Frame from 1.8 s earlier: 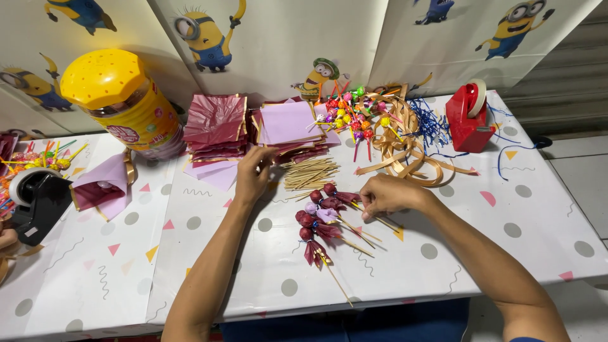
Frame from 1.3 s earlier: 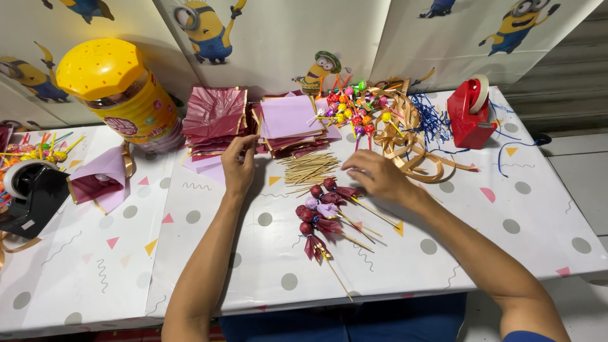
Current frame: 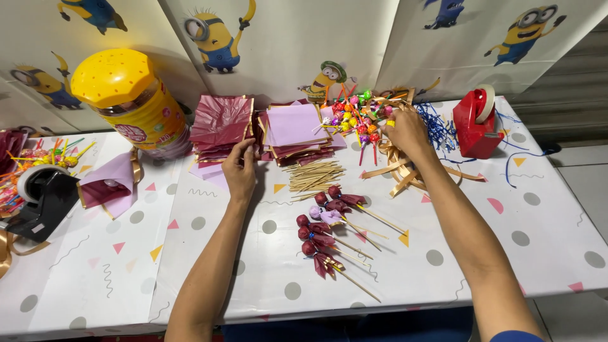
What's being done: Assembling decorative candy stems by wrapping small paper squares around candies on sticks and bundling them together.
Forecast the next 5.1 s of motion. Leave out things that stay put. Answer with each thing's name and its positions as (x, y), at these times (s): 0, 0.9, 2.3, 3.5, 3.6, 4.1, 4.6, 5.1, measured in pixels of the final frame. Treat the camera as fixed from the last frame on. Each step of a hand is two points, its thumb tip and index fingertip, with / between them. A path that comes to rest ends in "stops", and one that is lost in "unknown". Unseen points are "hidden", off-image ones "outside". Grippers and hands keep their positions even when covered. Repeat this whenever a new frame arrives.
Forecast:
yellow lollipop: (390, 123) (395, 100) (324, 152) (321, 159) (315, 158) (332, 165) (334, 162) (336, 159)
maroon paper square: (222, 120) (192, 96) (322, 160) (319, 160) (314, 159) (330, 165) (334, 154) (333, 148)
left hand: (250, 146)/(255, 140) (176, 119)/(172, 117) (309, 127)/(313, 125) (345, 145)/(339, 168) (337, 140)/(332, 162) (345, 179)/(354, 154) (334, 170)/(336, 128) (321, 151)/(328, 149)
right hand: (384, 129)/(388, 122) (395, 101)/(393, 90) (311, 149)/(311, 161) (314, 164)/(322, 168) (329, 172)/(317, 162) (325, 178)/(327, 157) (331, 153)/(344, 161) (333, 133)/(340, 158)

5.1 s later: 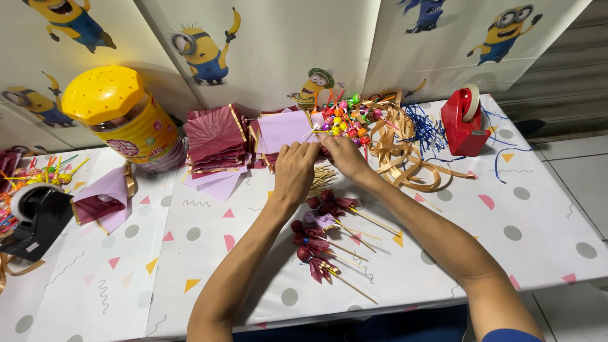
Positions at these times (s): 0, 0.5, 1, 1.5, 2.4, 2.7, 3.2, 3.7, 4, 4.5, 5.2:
yellow lollipop: (322, 162) (324, 159) hidden hidden (297, 136) (300, 141) (298, 140) (300, 140) (300, 140) (312, 144) (317, 145)
maroon paper square: (321, 152) (324, 161) (322, 155) (323, 155) (296, 138) (299, 143) (297, 141) (299, 142) (299, 142) (311, 146) (316, 149)
blue twist tie: hidden hidden hidden hidden hidden hidden (422, 124) (428, 117) (430, 114) (397, 99) (305, 140)
left hand: (310, 155)/(316, 153) (327, 167)/(325, 165) (315, 158)/(317, 157) (322, 160)/(323, 161) (290, 143)/(297, 146) (295, 147)/(301, 153) (294, 145)/(300, 151) (295, 146)/(300, 151) (295, 146)/(301, 151) (307, 149)/(315, 151) (312, 150)/(312, 140)
right hand: (320, 137)/(328, 161) (325, 160)/(337, 159) (318, 143)/(328, 163) (323, 147)/(337, 156) (422, 126)/(427, 124) (421, 123)/(424, 124) (425, 121)/(424, 122) (433, 120)/(429, 118) (440, 110)/(436, 113) (402, 108)/(400, 96) (319, 150)/(319, 152)

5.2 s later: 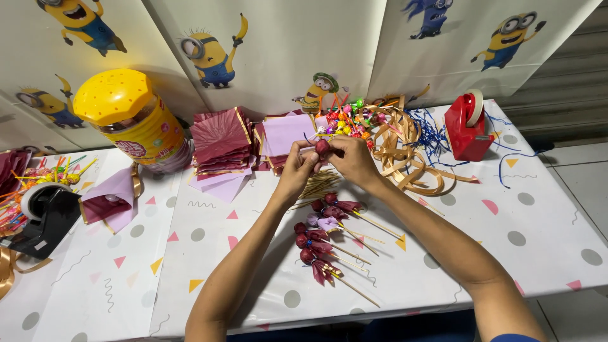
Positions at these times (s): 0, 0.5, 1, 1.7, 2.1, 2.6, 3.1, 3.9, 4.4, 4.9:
maroon paper square: (321, 152) (321, 151) (320, 148) (328, 158) (323, 147) (322, 152) (318, 158) (323, 135) (321, 154) (320, 152)
blue twist tie: (310, 143) (318, 155) (317, 151) hidden hidden hidden hidden hidden (321, 149) hidden
left hand: (316, 153)/(317, 143) (316, 153)/(318, 148) (314, 149)/(315, 150) (311, 159)/(320, 149) (315, 155)/(315, 147) (320, 151)/(328, 148) (322, 154)/(320, 150) (299, 140)/(299, 118) (308, 162)/(324, 160) (315, 152)/(324, 145)
right hand: (324, 153)/(323, 155) (325, 154)/(324, 152) (318, 153)/(316, 147) (319, 145)/(322, 159) (319, 148)/(325, 163) (325, 152)/(330, 163) (322, 156)/(332, 162) (327, 148)/(336, 161) (326, 148)/(327, 160) (322, 149)/(326, 161)

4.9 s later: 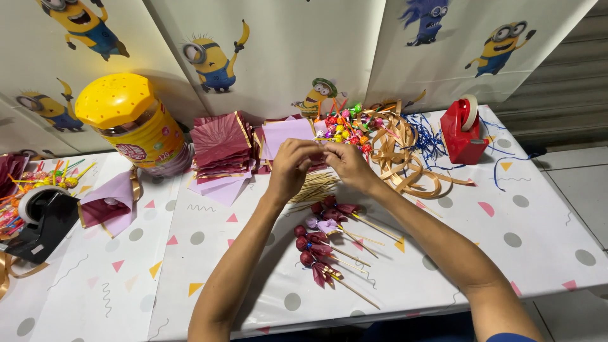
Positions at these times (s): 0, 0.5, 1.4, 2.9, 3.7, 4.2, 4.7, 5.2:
yellow lollipop: (321, 150) (319, 137) (325, 151) (312, 145) (301, 140) (274, 152) (279, 159) (298, 178)
maroon paper square: (319, 156) (325, 141) (318, 156) (306, 142) (295, 135) (264, 147) (265, 152) hidden
left hand: (314, 156)/(323, 148) (315, 155)/(305, 151) (319, 150)/(321, 142) (307, 149)/(302, 146) (298, 140)/(297, 133) (273, 156)/(267, 146) (276, 162)/(283, 154) (302, 183)/(305, 173)
right hand: (321, 153)/(324, 164) (336, 132)/(330, 137) (323, 158)/(320, 160) (317, 154)/(318, 145) (314, 162)/(311, 153) (323, 181)/(330, 180) (332, 170)/(332, 172) (343, 175)/(341, 174)

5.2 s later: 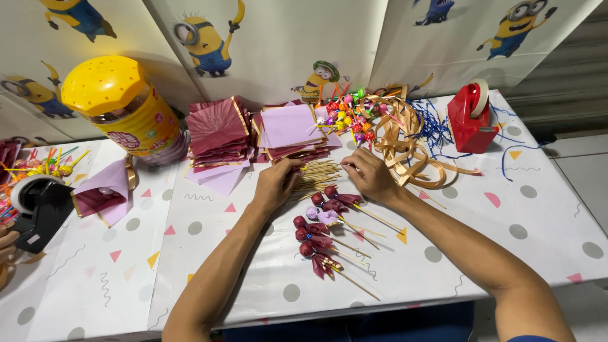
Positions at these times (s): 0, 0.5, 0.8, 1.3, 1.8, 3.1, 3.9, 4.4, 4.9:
wooden skewer: (329, 165) (328, 168) (327, 168) (328, 169) (328, 169) (325, 182) stops
left hand: (300, 174)/(304, 163) (301, 175)/(304, 162) (299, 177)/(302, 171) (302, 177)/(303, 173) (303, 177)/(305, 173) (318, 189)/(320, 185) (319, 189)/(323, 184) (320, 187)/(324, 180) (320, 190)/(321, 187)
right hand: (344, 165)/(342, 164) (343, 168)/(342, 168) (342, 168)/(341, 169) (342, 168)/(341, 168) (342, 168)/(341, 168) (333, 180)/(332, 181) (332, 180)/(331, 183) (330, 179)/(329, 181) (325, 184)/(330, 187)

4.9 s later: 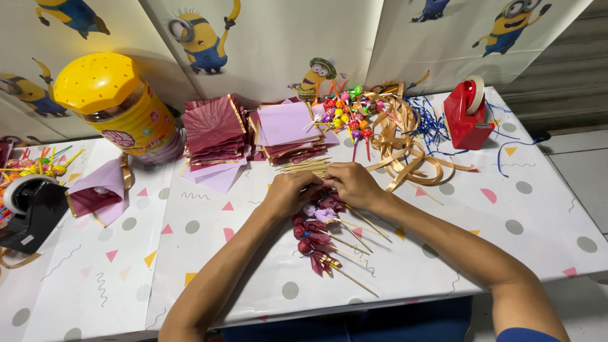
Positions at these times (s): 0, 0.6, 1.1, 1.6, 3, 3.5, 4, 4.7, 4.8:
yellow lollipop: hidden (319, 162) (343, 193) (341, 179) (333, 197) (334, 191) stops
maroon paper square: hidden (327, 163) (350, 195) (348, 182) (340, 199) stops
maroon wrapped candy stem: (322, 262) (322, 262) (329, 252) (332, 251) (331, 241) (335, 238) stops
blue twist tie: hidden (316, 162) (341, 191) (338, 178) hidden (332, 191) stops
wooden skewer: (325, 181) (349, 170) (366, 205) (366, 197) hidden hidden hidden hidden hidden
left hand: (318, 187)/(320, 184) (292, 177)/(283, 140) (324, 232)/(311, 184) (331, 259)/(342, 228) (323, 256)/(325, 215) unknown
right hand: (323, 181)/(329, 184) (351, 170)/(349, 169) (368, 208)/(369, 206) (367, 202)/(365, 204) (342, 244)/(345, 220) (354, 231)/(352, 223) (358, 229)/(353, 223) (354, 238)/(351, 204) (339, 240)/(341, 190)

